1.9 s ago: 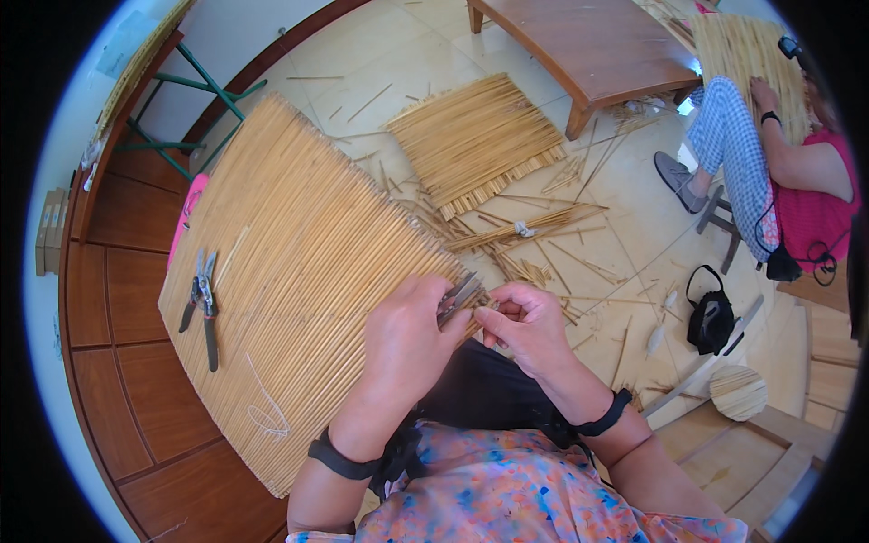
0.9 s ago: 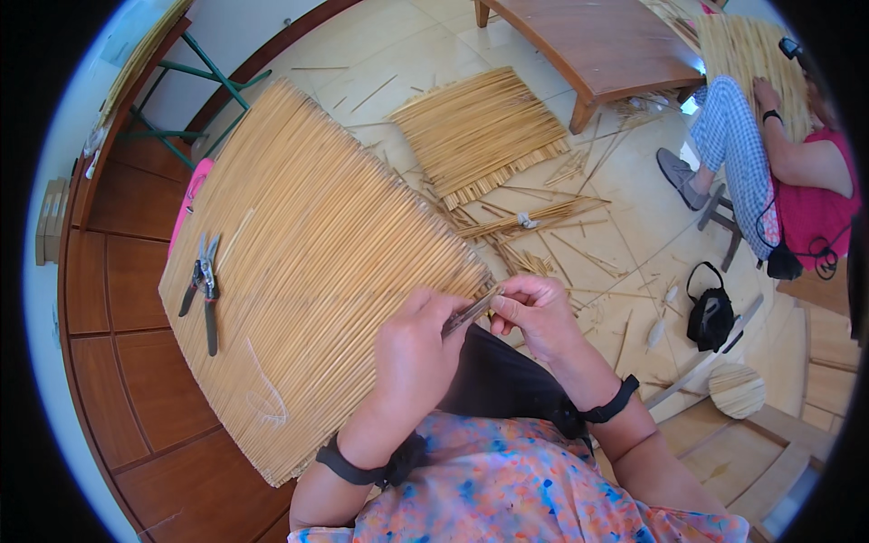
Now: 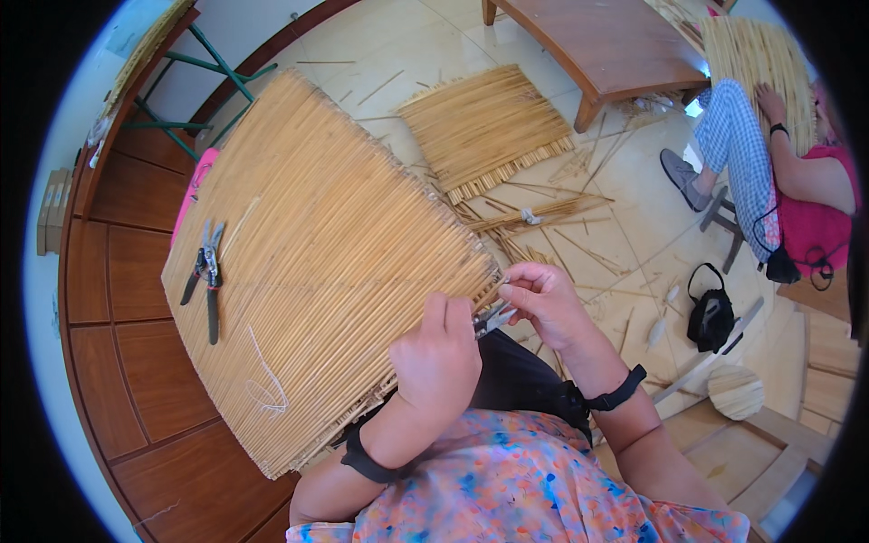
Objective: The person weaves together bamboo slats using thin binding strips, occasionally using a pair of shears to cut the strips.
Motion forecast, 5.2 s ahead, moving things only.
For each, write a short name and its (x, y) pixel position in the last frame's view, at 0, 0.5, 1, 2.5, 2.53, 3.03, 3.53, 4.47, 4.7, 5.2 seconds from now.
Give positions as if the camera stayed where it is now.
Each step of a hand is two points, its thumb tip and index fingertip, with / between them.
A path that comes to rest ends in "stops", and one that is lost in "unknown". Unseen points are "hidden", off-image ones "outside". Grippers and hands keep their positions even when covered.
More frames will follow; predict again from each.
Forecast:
small metal thread snips: (490, 319) (460, 315) (478, 303) (250, 347) (230, 350) (141, 406) (182, 405) (305, 436) (313, 432) (392, 378)
long thin bamboo strip: hidden hidden hidden (297, 427) (285, 422) (258, 399) (268, 386) (661, 269) (737, 215) (636, 272)
left hand: (460, 324)/(462, 312) (458, 321)/(455, 307) (464, 316)/(458, 301) (263, 367)/(268, 352) (243, 368)/(250, 352) (141, 400)/(137, 381) (180, 393)/(179, 382) (322, 434)/(323, 426) (325, 425)/(321, 415) (393, 393)/(387, 379)
right hand: (500, 288)/(494, 279) (483, 291)/(477, 289) (487, 295)/(478, 292) (508, 264)/(506, 266) (510, 263)/(508, 263) (525, 288)/(516, 263) (414, 391)/(404, 366) (709, 225)/(680, 227) (752, 190)/(731, 176) (494, 320)/(472, 307)

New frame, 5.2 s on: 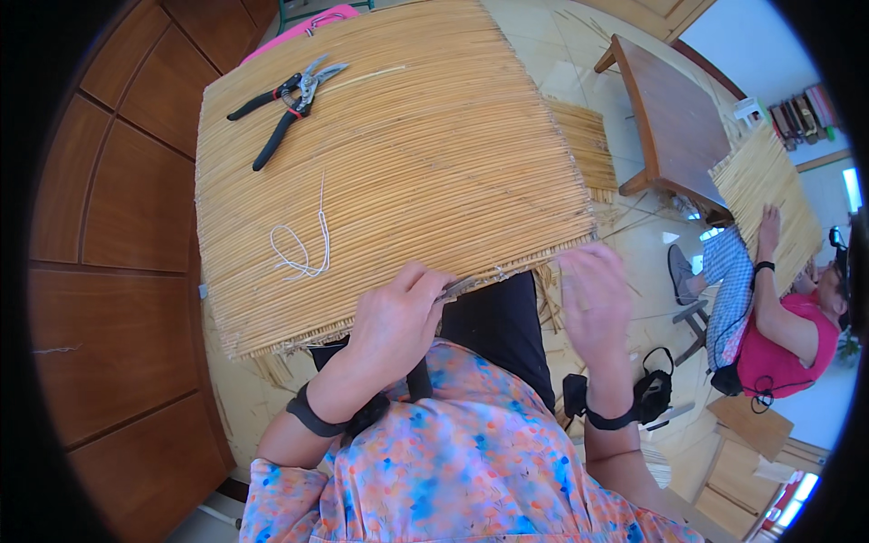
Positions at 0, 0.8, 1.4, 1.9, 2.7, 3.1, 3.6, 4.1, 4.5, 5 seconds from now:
small metal thread snips: (451, 288) (440, 283) (457, 280) (454, 277) (444, 271) (433, 269) (384, 263) (332, 334) (366, 347) (401, 330)
long thin bamboo strip: (665, 293) (500, 288) (535, 288) (569, 312) (569, 273) (609, 262) hidden hidden hidden hidden
left hand: (441, 304)/(447, 286) (437, 293)/(440, 277) (453, 294)/(451, 278) (453, 289)/(451, 271) (444, 280)/(441, 266) (435, 277)/(432, 263) (387, 269)/(384, 251) (344, 344)/(328, 313) (347, 349)/(349, 328) (382, 329)/(383, 311)
right hand: (567, 276)/(566, 255) (514, 290)/(508, 280) (515, 304)/(518, 302) (558, 309)/(560, 302) (574, 259)/(560, 269) (598, 264)/(589, 269) (568, 268)/(591, 252) (491, 304)/(486, 289) (439, 318)/(425, 303) (467, 285)/(459, 273)

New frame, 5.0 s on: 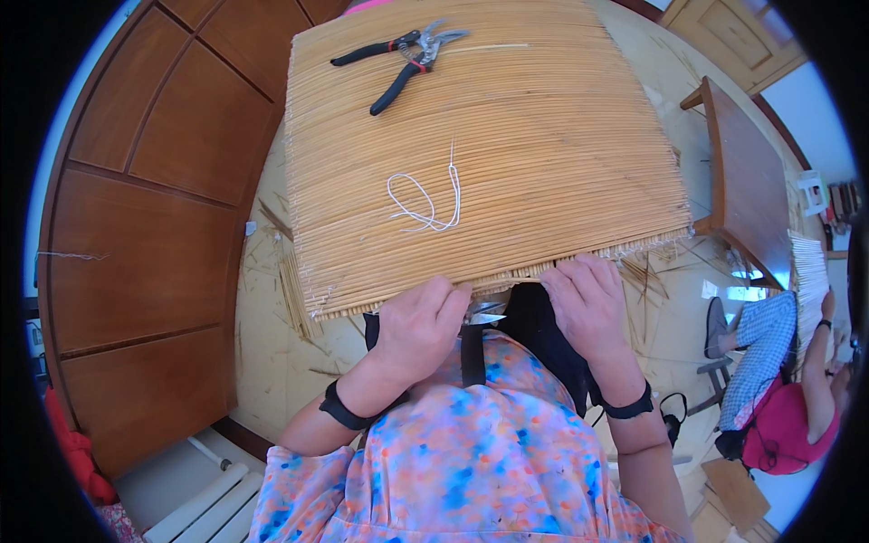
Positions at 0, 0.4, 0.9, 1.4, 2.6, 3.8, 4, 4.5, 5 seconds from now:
small metal thread snips: (478, 314) (479, 291) (510, 292) hidden (422, 290) (430, 319) (433, 317) (561, 284) (604, 255)
short bamboo strip: (505, 281) (522, 279) (532, 280) (528, 294) hidden hidden hidden hidden hidden
left hand: (458, 309)/(467, 290) (476, 309)/(470, 283) (506, 299)/(491, 287) (502, 304)/(488, 297) (428, 302)/(425, 277) (407, 317)/(424, 301) (410, 318)/(424, 301) (551, 298)/(552, 271) (582, 265)/(590, 250)
right hand: (552, 286)/(549, 273) (551, 281)/(553, 271) (556, 293)/(554, 276) (546, 318)/(545, 299) (660, 305)/(665, 307) (628, 261)/(630, 257) (629, 261)/(630, 256) (635, 267)/(646, 259) (613, 251)/(598, 265)

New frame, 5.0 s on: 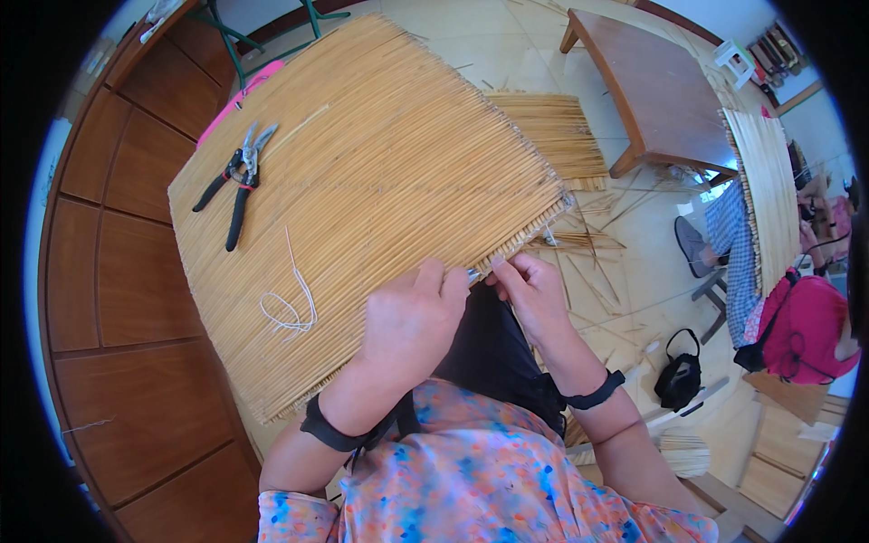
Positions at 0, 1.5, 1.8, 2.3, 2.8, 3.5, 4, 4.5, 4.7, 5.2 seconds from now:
left hand: (454, 296)/(450, 281) (450, 287)/(455, 273) (450, 285)/(453, 272) (446, 296)/(444, 271) (443, 297)/(436, 309) (442, 303)/(435, 310) (444, 301)/(438, 307) (445, 303)/(438, 309) (445, 307)/(437, 311) (437, 305)/(427, 313)
right hand: (492, 259)/(488, 278) (486, 263)/(483, 284) (486, 263)/(483, 283) (485, 263)/(484, 284) (476, 276)/(472, 296) (471, 289)/(472, 309) (475, 286)/(472, 310) (490, 271)/(473, 308) (491, 269)/(473, 306) (479, 287)/(466, 320)

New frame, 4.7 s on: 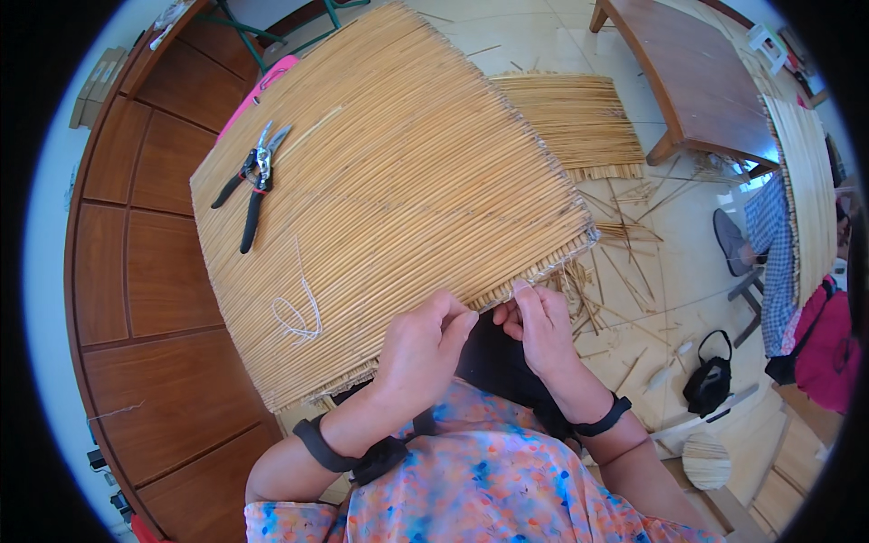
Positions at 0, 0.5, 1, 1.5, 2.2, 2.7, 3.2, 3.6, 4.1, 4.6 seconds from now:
right hand: (518, 275)/(498, 314) (504, 294)/(490, 328) (503, 297)/(490, 330) (510, 297)/(490, 331) (512, 302)/(502, 336) (527, 291)/(516, 325) stops

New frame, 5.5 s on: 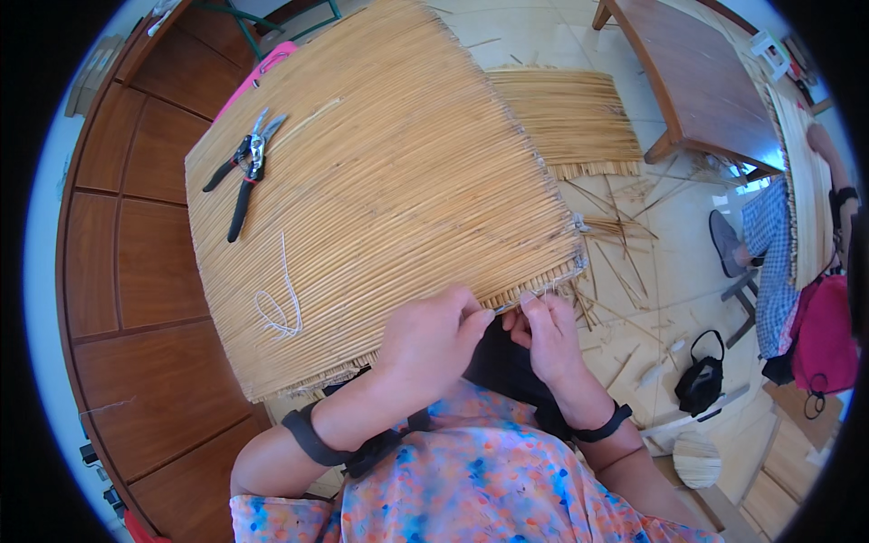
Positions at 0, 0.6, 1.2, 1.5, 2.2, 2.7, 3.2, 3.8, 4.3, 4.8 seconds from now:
small metal thread snips: hidden hidden hidden (363, 337) (401, 351) (439, 345) (439, 343) (442, 340) (397, 339) (412, 327)
left hand: (481, 315)/(465, 315) (483, 311)/(468, 314) (468, 321)/(457, 322) (390, 349)/(385, 331) (408, 364)/(391, 344) (435, 354)/(419, 344) (435, 356)/(417, 347) (438, 346)/(424, 346) (414, 351)/(398, 337) (414, 337)/(400, 325)
right hand: (523, 291)/(507, 322) (534, 283)/(516, 318) (539, 279)/(521, 315) (539, 291)/(523, 319) (468, 313)/(471, 333) (465, 333)/(467, 337) (464, 340)/(458, 331) (465, 334)/(466, 343) (463, 341)/(463, 341) (446, 339)/(444, 326)

